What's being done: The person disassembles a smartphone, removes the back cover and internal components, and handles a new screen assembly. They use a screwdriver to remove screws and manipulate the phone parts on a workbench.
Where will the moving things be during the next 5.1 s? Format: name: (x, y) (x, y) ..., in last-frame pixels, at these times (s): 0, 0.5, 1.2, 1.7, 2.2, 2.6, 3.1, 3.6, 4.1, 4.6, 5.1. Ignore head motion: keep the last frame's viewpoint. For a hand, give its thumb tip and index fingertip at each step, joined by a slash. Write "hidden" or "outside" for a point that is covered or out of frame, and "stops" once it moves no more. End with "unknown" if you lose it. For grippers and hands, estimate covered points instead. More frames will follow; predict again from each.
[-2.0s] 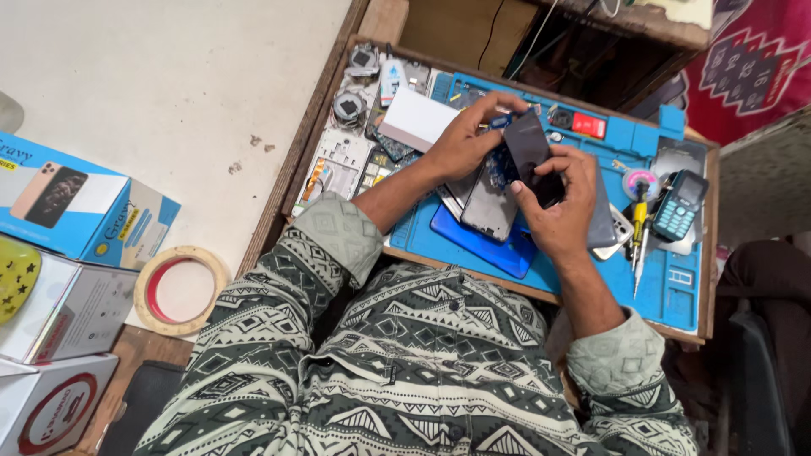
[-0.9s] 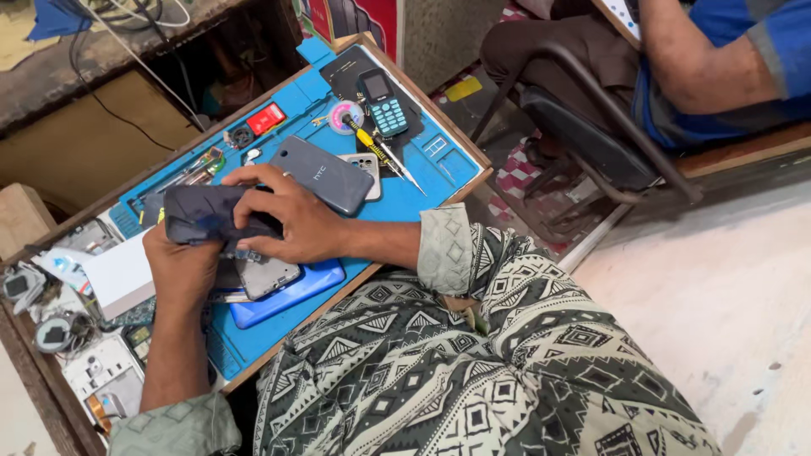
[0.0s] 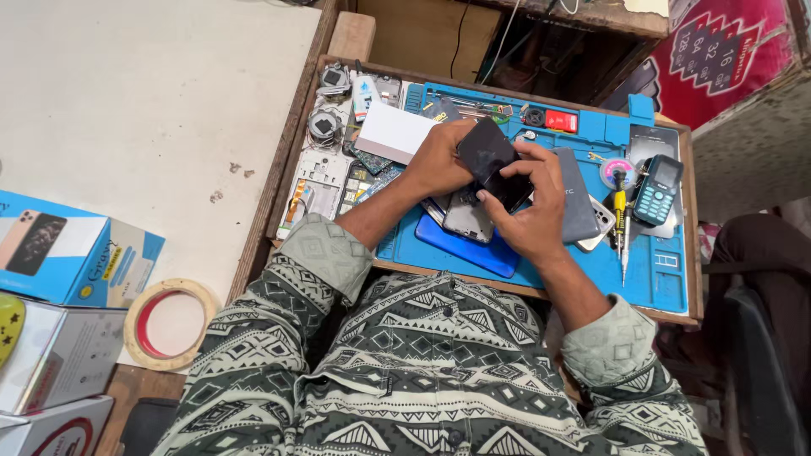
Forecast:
black phone screen assembly: (494, 162) (500, 157) (513, 147) (491, 160) (496, 164) (519, 162) (509, 161) (498, 155) (499, 164) (494, 167) (496, 149)
left hand: (489, 165)/(491, 149) (492, 165)/(491, 148) (498, 168)/(492, 153) (488, 162)/(489, 144) (490, 170)/(488, 151) (494, 139)/(492, 154) (496, 144)/(481, 159) (485, 133)/(474, 152) (489, 145)/(469, 163) (484, 143)/(472, 149) (484, 129)/(464, 147)
right hand: (484, 195)/(508, 173) (489, 188)/(513, 162) (513, 177)/(537, 146) (486, 188)/(504, 164) (489, 190)/(507, 168) (541, 170)/(518, 154) (525, 167)/(510, 161) outside/(614, 376) (535, 409)/(531, 359) (543, 409)/(551, 372) (566, 400)/(582, 376)

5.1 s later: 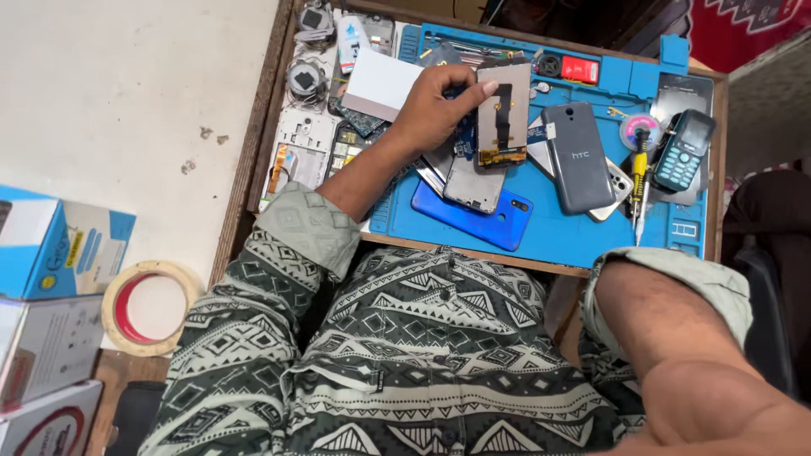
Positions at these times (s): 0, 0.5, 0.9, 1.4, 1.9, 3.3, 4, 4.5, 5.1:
black phone screen assembly: (503, 114) (492, 115) (489, 120) (497, 123) (505, 115) (489, 136) (480, 123) (481, 126) (488, 135)
left hand: (491, 90)/(468, 110) (483, 91)/(465, 110) (477, 97)/(468, 103) (491, 106)/(474, 113) (498, 112)/(496, 108) (497, 133)/(506, 121) (480, 103)/(485, 107) (481, 107)/(493, 104) (494, 119)/(500, 103)
right hand: (580, 408)/(601, 386) (550, 182)/(565, 170) (479, 154)/(532, 89) (470, 164)/(526, 104) (483, 160)/(522, 101) (468, 172)/(523, 88) (460, 155)/(516, 70) (472, 159)/(519, 75) (476, 160)/(517, 88)

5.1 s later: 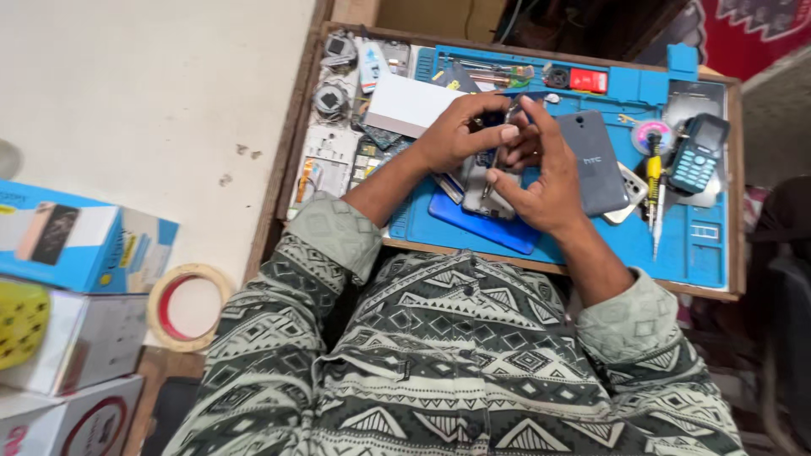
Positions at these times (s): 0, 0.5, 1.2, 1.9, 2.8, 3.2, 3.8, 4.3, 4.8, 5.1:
right hand: (491, 176)/(527, 105) (490, 178)/(521, 112) (502, 174)/(530, 104) (495, 174)/(520, 110) (491, 173)/(517, 114) (491, 173)/(517, 114) (492, 174)/(514, 116) stops

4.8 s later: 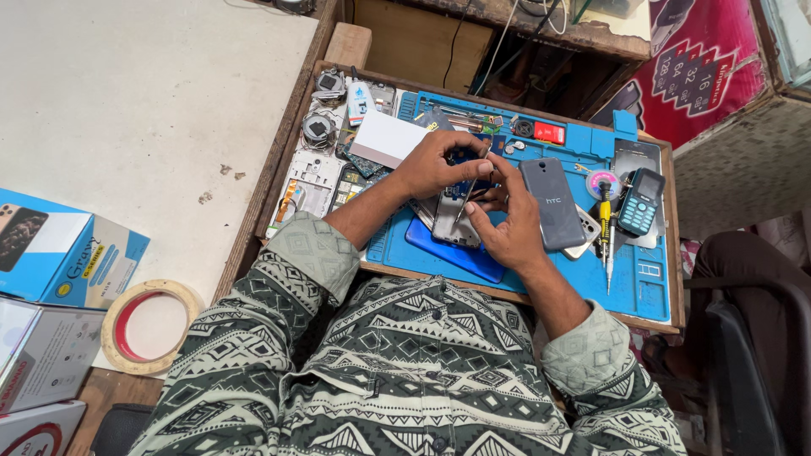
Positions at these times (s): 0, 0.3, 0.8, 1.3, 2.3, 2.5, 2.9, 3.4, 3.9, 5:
left hand: (487, 170)/(487, 160) (487, 170)/(488, 161) (489, 171)/(487, 158) (488, 169)/(487, 159) (489, 170)/(488, 160) (490, 171)/(489, 159) (474, 160)/(474, 159) (468, 156)/(465, 151) (482, 158)/(481, 147) (488, 163)/(484, 153)
right hand: (468, 206)/(489, 154) (468, 206)/(489, 154) (470, 207)/(491, 154) (469, 207)/(490, 153) (471, 208)/(491, 153) (472, 211)/(492, 157) (474, 205)/(497, 146) (475, 206)/(499, 147) (477, 198)/(506, 136) (468, 201)/(495, 141)

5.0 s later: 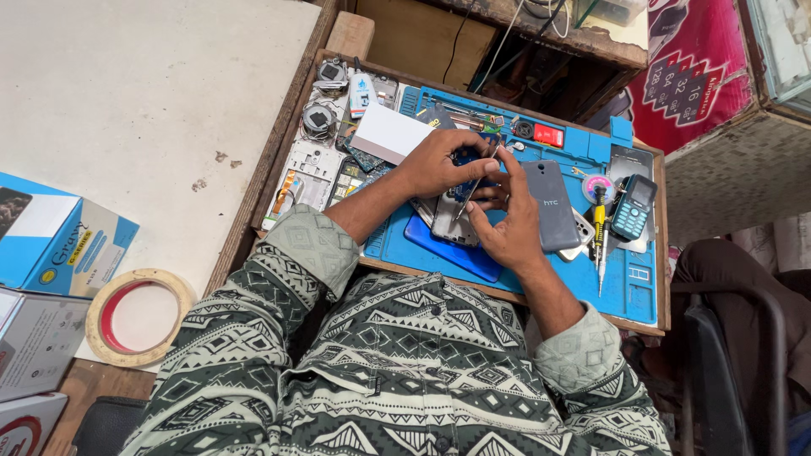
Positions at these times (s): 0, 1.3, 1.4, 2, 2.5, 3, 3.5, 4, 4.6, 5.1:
black phone screen assembly: (478, 181) (480, 182) (481, 182) (480, 183) (480, 182) (479, 182) (482, 185) (472, 172) (482, 162) (484, 150)
left hand: (493, 169)/(489, 158) (495, 171)/(492, 161) (494, 170)/(490, 162) (494, 171)/(492, 161) (492, 172)/(493, 159) (494, 171)/(493, 159) (496, 172)/(496, 159) (480, 154)/(479, 152) (478, 138)/(482, 139) (477, 128)/(490, 135)

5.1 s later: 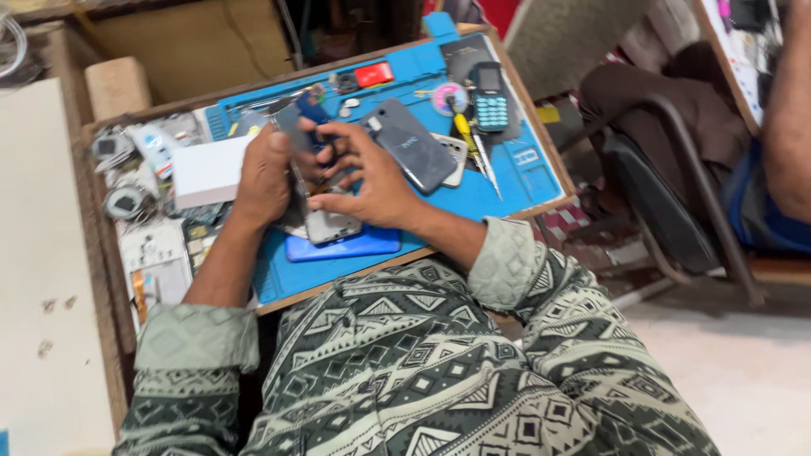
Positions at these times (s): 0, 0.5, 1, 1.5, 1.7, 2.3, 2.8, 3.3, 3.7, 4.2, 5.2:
left hand: (277, 140)/(305, 132) (297, 152)/(308, 139) (296, 154)/(305, 140) (297, 154)/(304, 142) stops
right hand: (317, 211)/(322, 132) (318, 210)/(323, 144) (320, 211)/(324, 151) stops

